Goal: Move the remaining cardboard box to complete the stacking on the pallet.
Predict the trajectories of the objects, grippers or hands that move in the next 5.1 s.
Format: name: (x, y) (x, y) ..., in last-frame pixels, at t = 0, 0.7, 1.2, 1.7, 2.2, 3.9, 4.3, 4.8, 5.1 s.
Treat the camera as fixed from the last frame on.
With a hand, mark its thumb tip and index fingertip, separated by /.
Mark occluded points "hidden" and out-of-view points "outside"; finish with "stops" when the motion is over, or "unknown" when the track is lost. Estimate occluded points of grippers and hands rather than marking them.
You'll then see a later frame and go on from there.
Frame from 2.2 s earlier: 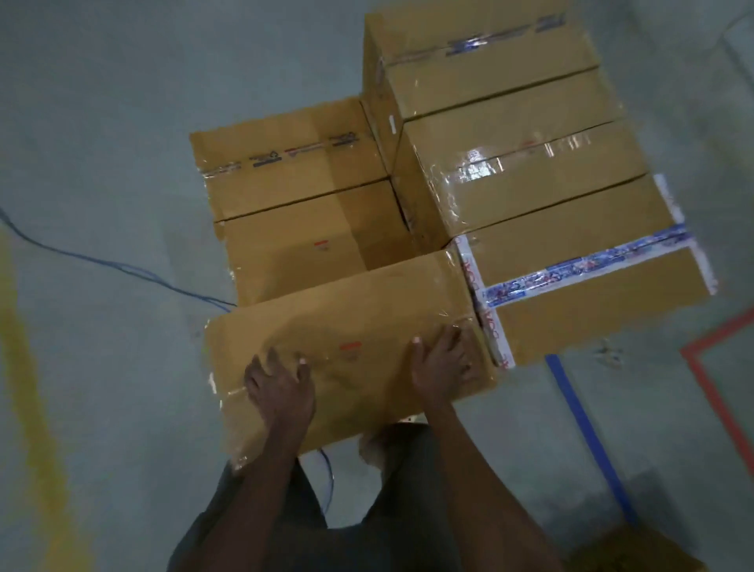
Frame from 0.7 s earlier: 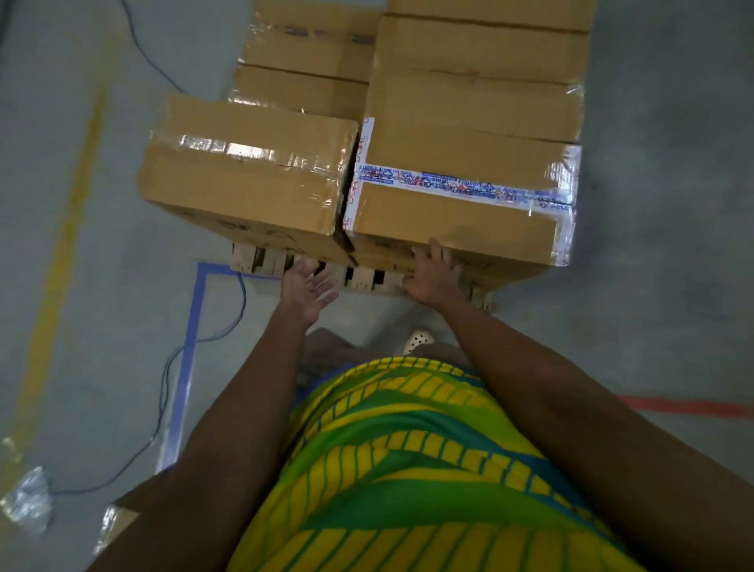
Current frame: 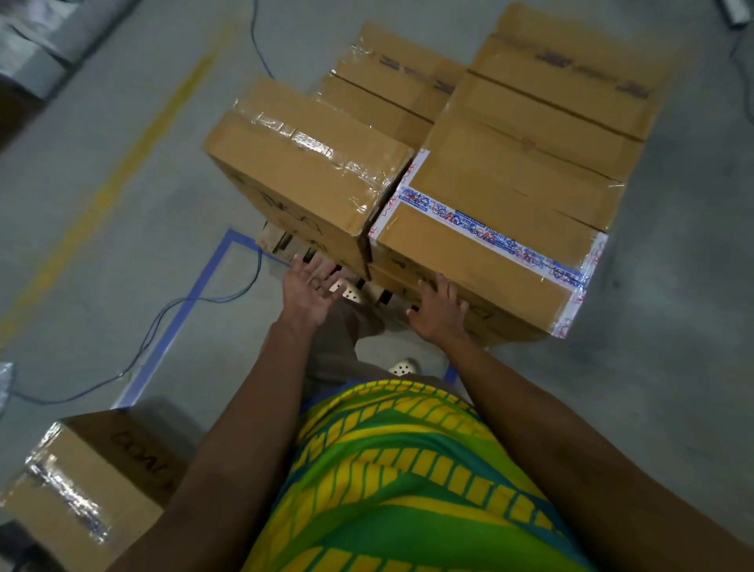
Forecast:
left hand: (304, 257)/(326, 261) (305, 253)/(329, 257) (307, 251)/(331, 255) (294, 258)/(320, 262) (352, 229)/(359, 238) (364, 233)/(361, 231) (358, 232)/(364, 228) (377, 253)/(379, 232) (386, 254)/(384, 232)
right hand: (409, 310)/(423, 282) (404, 308)/(417, 281) (397, 307)/(412, 279) (390, 312)/(405, 286) (446, 275)/(471, 265) (513, 312)/(554, 322) (511, 312)/(551, 322) (511, 312)/(552, 319) (513, 309)/(546, 309)

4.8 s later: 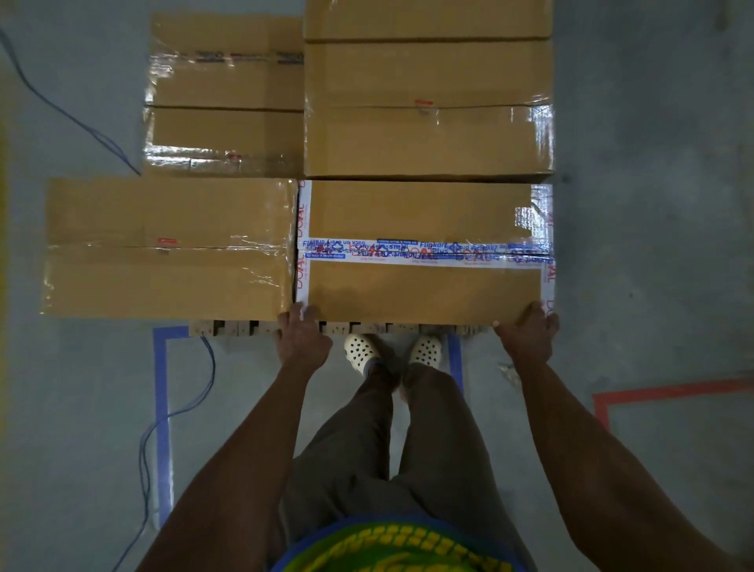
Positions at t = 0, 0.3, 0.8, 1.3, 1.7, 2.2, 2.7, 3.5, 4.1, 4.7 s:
cardboard box with Flipkart printed tape: (429, 18) (429, 18) (429, 18) (429, 18) (429, 18) (429, 18) (429, 18) (429, 18) (429, 18) outside
left hand: (321, 339)/(311, 309) (332, 338)/(316, 309) (476, 311)/(454, 280) (583, 269)/(549, 246) (576, 208)/(531, 204) (567, 146)/(533, 155) (584, 148)/(546, 147) (588, 154)/(539, 161) (622, 96)/(578, 111) outside
right hand: (495, 323)/(540, 306) (497, 322)/(530, 302) (536, 282)/(557, 252) (614, 216)/(624, 187) (603, 135)/(608, 118) (552, 81)/(544, 45) (555, 79)/(538, 51) (557, 86)/(536, 67) (603, 14)/(585, 6) outside

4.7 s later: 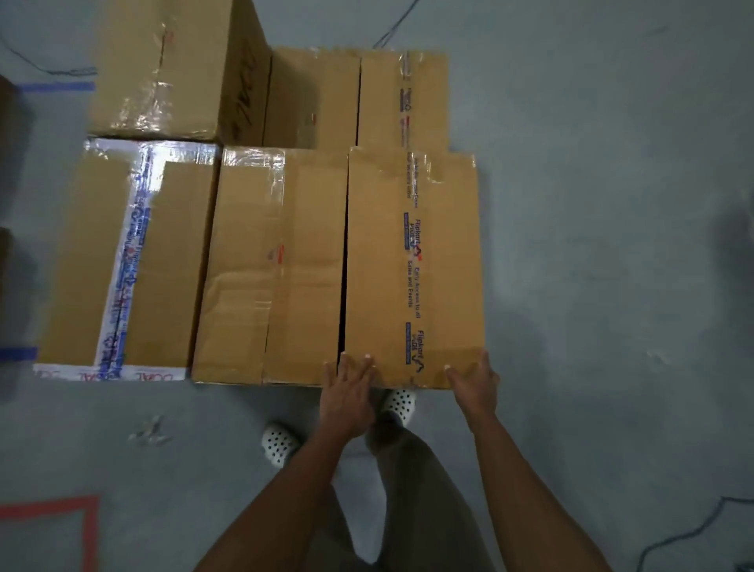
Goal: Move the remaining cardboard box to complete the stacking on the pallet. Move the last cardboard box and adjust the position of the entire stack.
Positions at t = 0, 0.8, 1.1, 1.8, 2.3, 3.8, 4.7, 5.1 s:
cardboard box with Flipkart Plus tape: (5, 265) (5, 265) (5, 265) (5, 265) (5, 265) (5, 265) outside outside
left hand: (371, 401)/(373, 360) (364, 426)/(358, 375) (363, 426)/(353, 374) (297, 436)/(288, 396) (109, 498)/(90, 453) outside outside outside
right hand: (445, 367)/(485, 353) (437, 379)/(480, 352) (439, 383)/(477, 354) (363, 440)/(371, 400) (184, 426)/(204, 393) outside outside outside

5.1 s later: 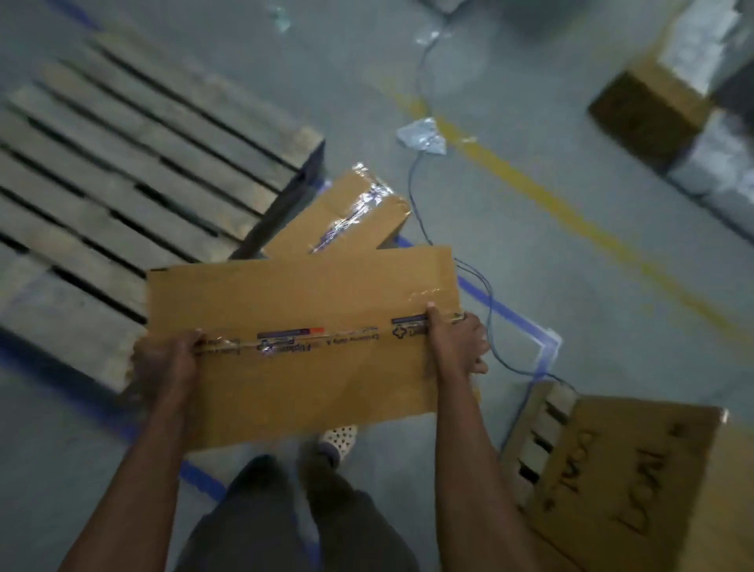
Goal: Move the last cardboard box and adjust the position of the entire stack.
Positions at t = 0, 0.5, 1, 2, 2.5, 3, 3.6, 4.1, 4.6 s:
cardboard box with Flipkart Plus tape: (306, 342) (530, 259) (720, 251) outside outside outside outside outside outside
left hand: (207, 319)/(174, 345) (480, 171)/(433, 160) (742, 146)/(692, 132) outside outside outside outside outside outside
right hand: (433, 300)/(462, 314) (663, 310)/(670, 354) outside outside outside outside outside outside outside

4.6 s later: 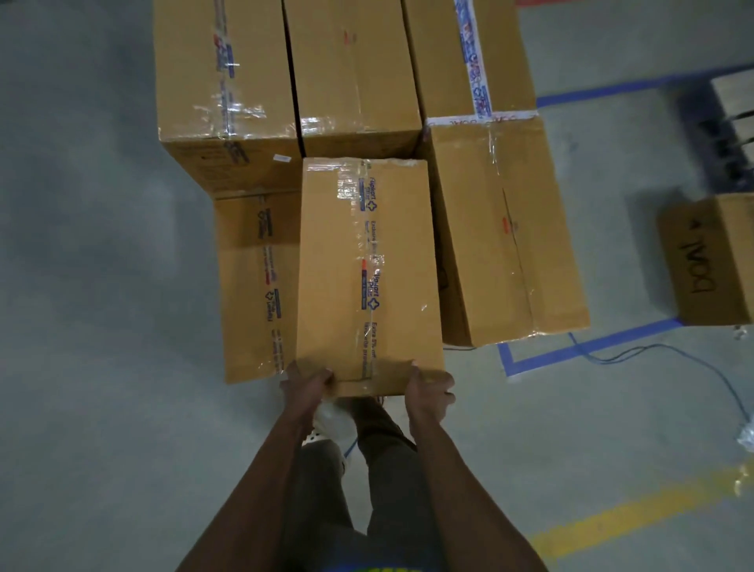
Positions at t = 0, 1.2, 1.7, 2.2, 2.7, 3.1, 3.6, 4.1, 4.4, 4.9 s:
cardboard box with clear tape: (509, 228) (509, 228) (509, 228) (509, 228) (507, 230) (503, 226) (497, 227) (499, 228) (499, 227) (492, 231)
cardboard box with Flipkart Plus tape: (369, 274) (383, 246) (371, 246) stops
left hand: (333, 368)/(302, 357) (347, 351)/(338, 344) (348, 386)/(346, 382) (402, 413)/(399, 400) (484, 349)/(491, 356) (533, 341)/(516, 343) (507, 333)/(514, 340) (492, 335)/(472, 336) (502, 338)/(466, 325) (476, 292)/(454, 290)
right hand: (414, 366)/(445, 380) (413, 353)/(445, 341) (422, 393)/(425, 390) (459, 425)/(456, 426) (588, 335)/(588, 328) (582, 326)/(583, 305) (581, 329)/(569, 313) (569, 330)/(555, 317) (570, 334)/(557, 326) (548, 301)/(551, 278)

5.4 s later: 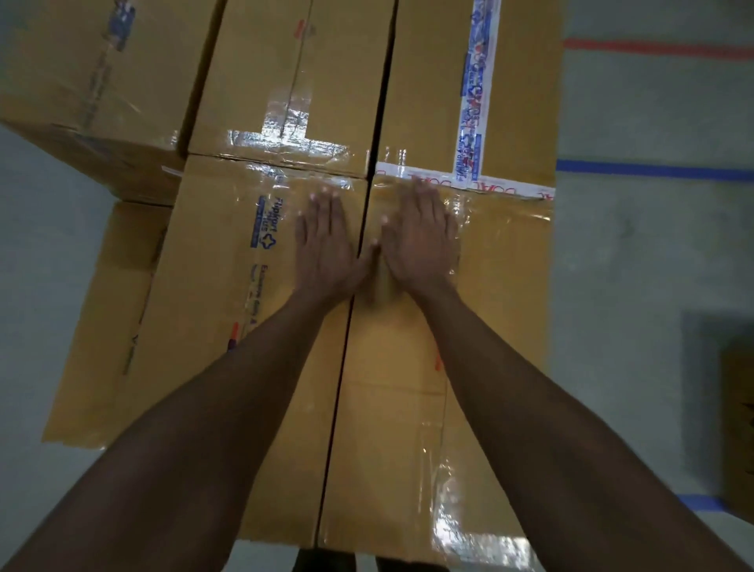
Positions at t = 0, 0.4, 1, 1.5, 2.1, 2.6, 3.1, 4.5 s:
left hand: (371, 237)/(331, 195) (365, 212)/(353, 173) (366, 210)/(367, 175) (374, 212)/(366, 176) (366, 207)/(368, 175) (368, 394)/(359, 348) outside/(332, 559) outside
right hand: (391, 222)/(405, 186) (383, 201)/(394, 171) (381, 193)/(388, 171) (373, 190)/(377, 167) (382, 197)/(373, 163) (389, 388)/(400, 354) outside outside

